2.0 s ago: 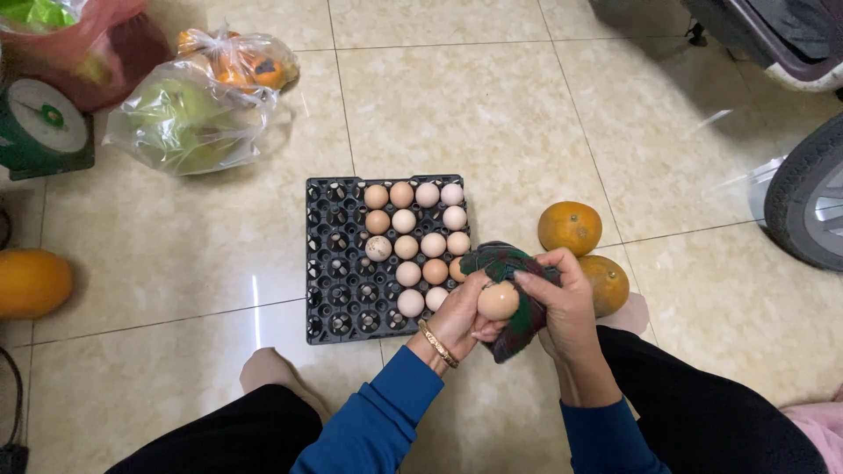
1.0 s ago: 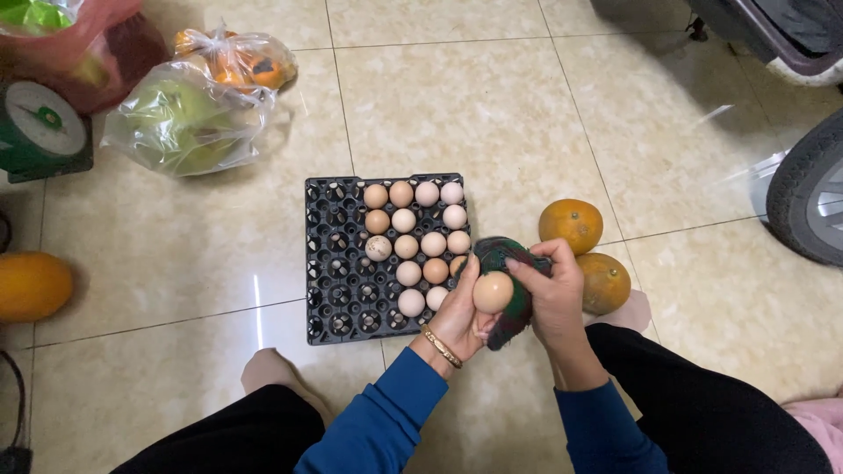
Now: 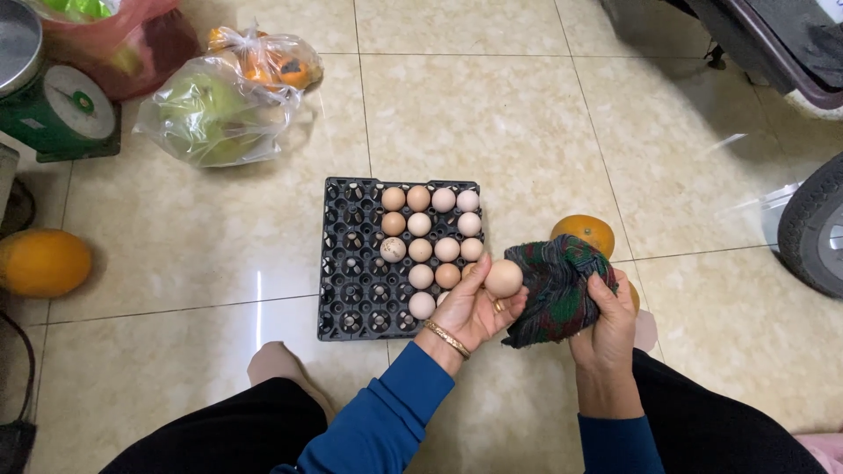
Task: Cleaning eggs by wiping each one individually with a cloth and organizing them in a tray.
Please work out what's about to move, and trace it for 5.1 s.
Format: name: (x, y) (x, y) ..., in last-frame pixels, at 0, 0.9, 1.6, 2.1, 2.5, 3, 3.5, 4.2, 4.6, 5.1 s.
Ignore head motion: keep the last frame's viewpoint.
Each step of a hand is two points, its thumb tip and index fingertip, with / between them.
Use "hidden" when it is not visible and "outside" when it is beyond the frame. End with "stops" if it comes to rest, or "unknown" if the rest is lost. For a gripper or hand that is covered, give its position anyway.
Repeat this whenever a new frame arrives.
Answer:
brown egg: (503, 278) hidden (505, 299) (500, 295) (506, 299) (506, 297) (509, 294) (465, 257) (453, 222) (451, 225)
dark green plaid cloth: (556, 290) (499, 287) (529, 295) (524, 286) (526, 293) (529, 289) (532, 286) (582, 295) (598, 284) (598, 278)
left hand: (488, 255)/(512, 273) (497, 265)/(510, 298) (496, 271)/(503, 300) (491, 265)/(501, 293) (501, 267)/(505, 297) (502, 268)/(509, 292) (504, 263)/(509, 295) (464, 239)/(461, 246) (463, 239)/(445, 213) (475, 195)/(475, 197)
right hand: (592, 271)/(601, 279) (489, 303)/(512, 292) (534, 276)/(555, 270) (531, 279)/(551, 276) (526, 268)/(546, 264) (526, 266)/(546, 264) (527, 261)/(546, 260) (604, 266)/(627, 266) (632, 265)/(647, 272) (632, 262)/(647, 269)

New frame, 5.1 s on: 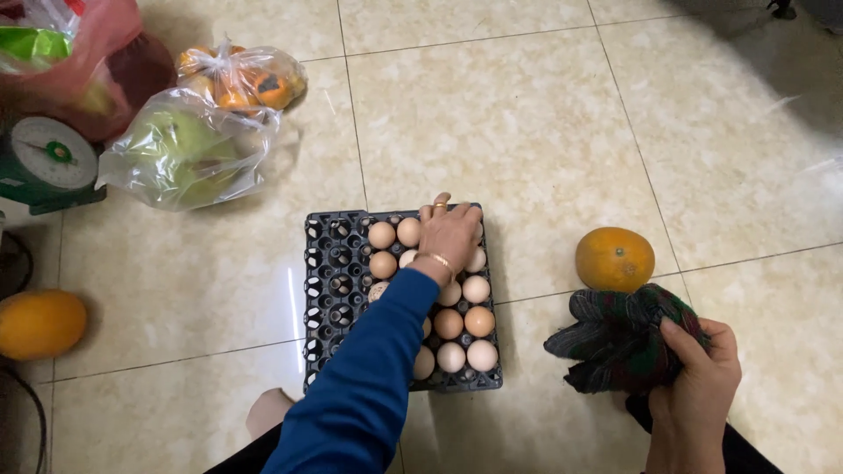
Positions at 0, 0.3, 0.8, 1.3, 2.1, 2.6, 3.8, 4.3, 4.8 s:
speckled white egg: (377, 291) (377, 291) (377, 291) (377, 291) (393, 296) (356, 272) (401, 392) (406, 382) (414, 369)
dark green plaid cloth: (623, 338) (632, 338) (629, 339) (640, 333) (600, 315) (615, 329) (404, 383) (409, 380) (426, 384)
left hand: (472, 224)/(472, 226) (481, 207)/(478, 196) (472, 220)/(474, 220) (357, 186)/(350, 170) (391, 321)/(388, 289) (359, 285)/(341, 257) (394, 372)/(398, 369) (401, 365)/(405, 366) (406, 358)/(413, 356)
right hand: (667, 320)/(689, 330) (677, 324)/(695, 330) (675, 324)/(694, 330) (704, 323)/(708, 320) (656, 287)/(629, 265) (676, 304)/(643, 271) (397, 395)/(419, 358) (406, 395)/(430, 371) (417, 358)/(442, 349)

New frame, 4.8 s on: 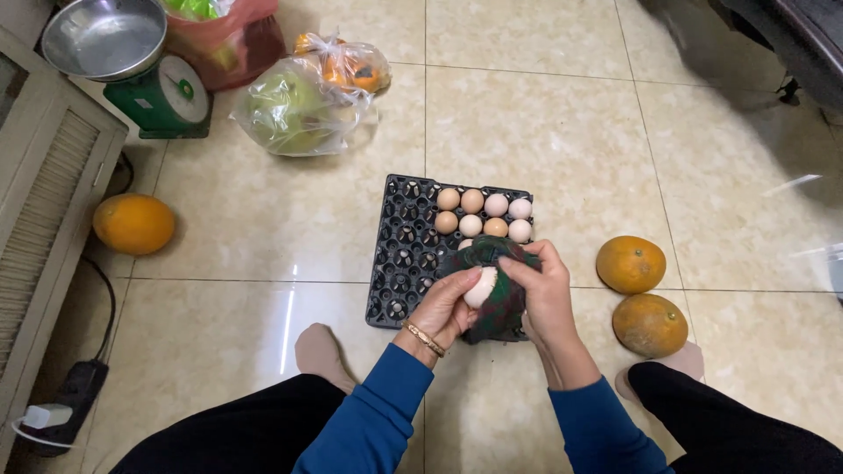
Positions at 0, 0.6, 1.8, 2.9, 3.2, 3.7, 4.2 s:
dark green plaid cloth: (502, 282) (497, 273) (510, 269) (510, 271) (511, 275) (514, 275) (523, 266)
right hand: (500, 260)/(518, 258) (496, 259)/(515, 252) (508, 255)/(527, 252) (505, 253)/(525, 251) (508, 253)/(526, 250) (510, 250)/(530, 248) (533, 256)/(549, 250)

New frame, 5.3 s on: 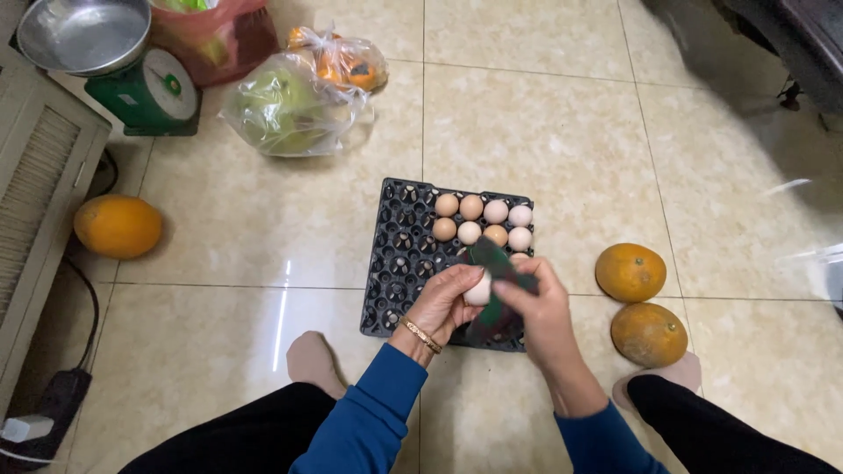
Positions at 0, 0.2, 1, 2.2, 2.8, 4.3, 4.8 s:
left hand: (479, 272)/(482, 275) (487, 277)/(488, 277) (483, 270)/(485, 274) (502, 298)/(492, 268) (501, 301)/(490, 264) (512, 303)/(492, 269) (512, 304)/(495, 268)
right hand: (490, 285)/(513, 278) (508, 271)/(527, 266) (501, 273)/(523, 266) (501, 272)/(510, 268) (514, 259)/(525, 260) (513, 266)/(523, 269) (515, 264)/(523, 267)

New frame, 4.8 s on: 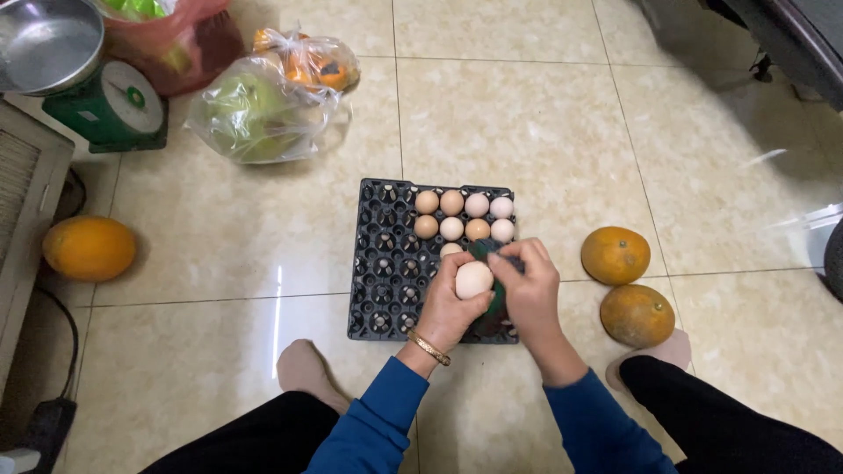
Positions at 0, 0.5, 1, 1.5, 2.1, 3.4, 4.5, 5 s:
dark green plaid cloth: (491, 269) (488, 267) (488, 264) (492, 260) (482, 269) (485, 267) (502, 294) (515, 285)
left hand: (494, 297)/(474, 261) (488, 297)/(476, 259) (484, 301)/(458, 232) (497, 306)/(456, 227) (490, 302)/(449, 223) (500, 306)/(458, 226) (499, 305)/(457, 235) (503, 307)/(463, 236)
right hand: (492, 256)/(501, 259) (490, 257)/(500, 257) (489, 262)/(499, 262) (484, 290)/(494, 278) (481, 286)/(498, 286) (484, 284)/(499, 282) (498, 274)/(508, 268) (524, 257)/(538, 251)

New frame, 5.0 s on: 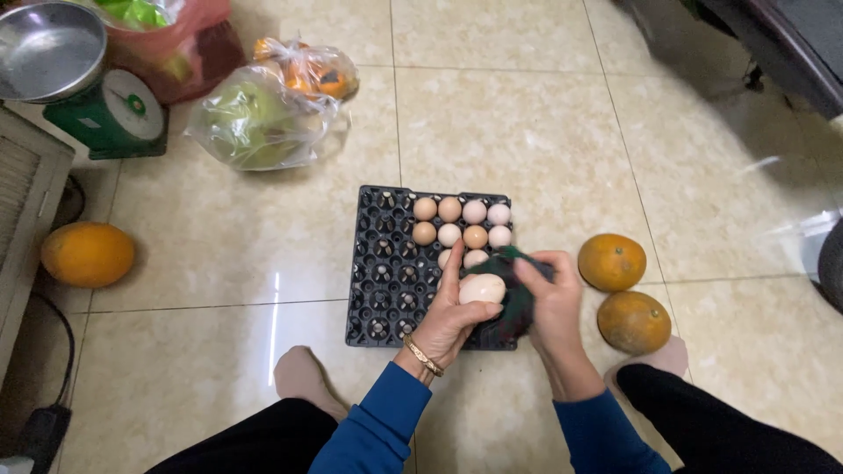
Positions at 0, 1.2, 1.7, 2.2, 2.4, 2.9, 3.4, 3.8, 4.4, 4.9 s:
speckled white egg: (482, 291) (478, 288) (480, 288) (482, 289) (483, 288) (486, 286) (487, 291) (492, 290) (495, 292) (501, 288)
dark green plaid cloth: (512, 290) (502, 291) (498, 273) (509, 276) (480, 267) (506, 276) (505, 270) (513, 283) (515, 274) (520, 265)
left hand: (500, 311)/(460, 241) (461, 273)/(455, 252) (466, 273)/(478, 279) (467, 270)/(484, 281) (467, 274)/(480, 281) (497, 292)/(463, 244) (504, 303)/(468, 239) (512, 312)/(467, 240) (511, 314)/(476, 241) (516, 309)/(469, 242)
right hand: (521, 261)/(534, 256) (503, 253)/(513, 247) (505, 253)/(520, 251) (526, 253)/(539, 257) (472, 283)/(498, 274) (509, 277)/(529, 255) (511, 272)/(528, 262) (519, 278)/(540, 259) (513, 262)/(527, 262) (523, 252)/(537, 253)

